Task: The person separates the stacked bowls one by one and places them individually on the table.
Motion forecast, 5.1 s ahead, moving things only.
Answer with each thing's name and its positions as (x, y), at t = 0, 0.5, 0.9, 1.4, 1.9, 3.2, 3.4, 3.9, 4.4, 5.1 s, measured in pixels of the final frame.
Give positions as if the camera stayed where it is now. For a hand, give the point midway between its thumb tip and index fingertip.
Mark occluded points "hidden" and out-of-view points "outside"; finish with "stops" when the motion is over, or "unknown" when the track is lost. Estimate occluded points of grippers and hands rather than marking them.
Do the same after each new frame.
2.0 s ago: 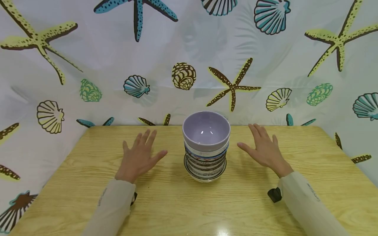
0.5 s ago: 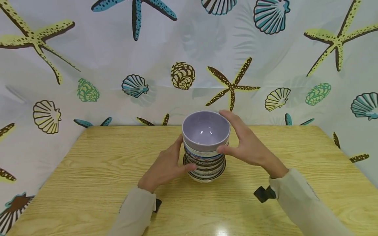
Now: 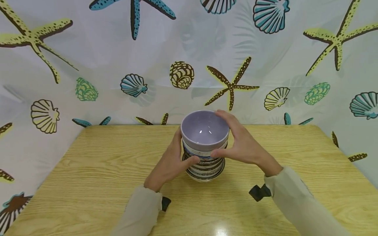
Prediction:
purple bowl: (205, 130) (205, 130) (205, 130) (205, 131) (208, 126) (244, 115) (253, 117) (260, 130) (260, 143) (256, 155)
right hand: (201, 130) (197, 133) (198, 133) (199, 130) (200, 127) (234, 119) (241, 121) (246, 131) (246, 142) (243, 152)

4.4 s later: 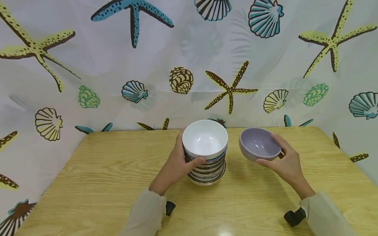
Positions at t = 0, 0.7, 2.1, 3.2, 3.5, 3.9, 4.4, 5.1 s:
purple bowl: (260, 145) (257, 157) (248, 168) (245, 172) stops
right hand: (247, 144) (244, 155) (237, 163) (235, 157) (229, 148) (216, 141) (204, 136) (198, 136)

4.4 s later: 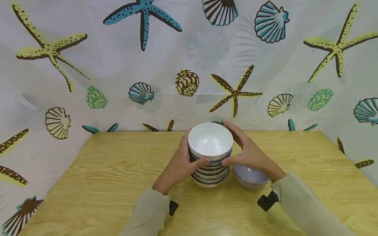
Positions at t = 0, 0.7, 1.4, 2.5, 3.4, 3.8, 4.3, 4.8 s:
white bowl: (210, 141) (211, 141) (211, 141) (219, 132) (249, 130) (263, 135) (281, 143) (290, 154)
right hand: (209, 137) (204, 137) (203, 138) (211, 131) (238, 130) (250, 134) (265, 141) (275, 149)

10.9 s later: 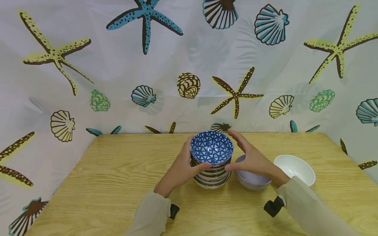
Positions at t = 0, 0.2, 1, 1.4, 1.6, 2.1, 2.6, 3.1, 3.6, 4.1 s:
blue triangle-patterned bowl: (211, 150) (211, 150) (212, 150) (211, 149) (212, 149) (215, 145) (223, 141) (234, 137) (251, 138) (266, 140)
right hand: (212, 144) (207, 145) (203, 145) (203, 144) (203, 144) (206, 142) (214, 139) (225, 135) (239, 135) (252, 137)

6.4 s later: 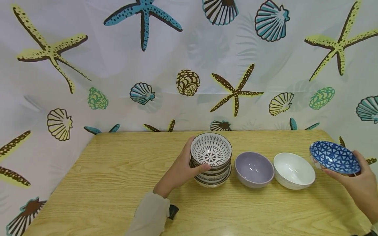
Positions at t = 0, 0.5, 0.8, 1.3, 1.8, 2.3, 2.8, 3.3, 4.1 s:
blue triangle-patterned bowl: (334, 159) (337, 166) (336, 168) (335, 172) stops
right hand: (314, 155) (320, 160) (318, 161) (318, 163) (316, 164) (315, 168) (313, 168) (315, 168) (314, 161)

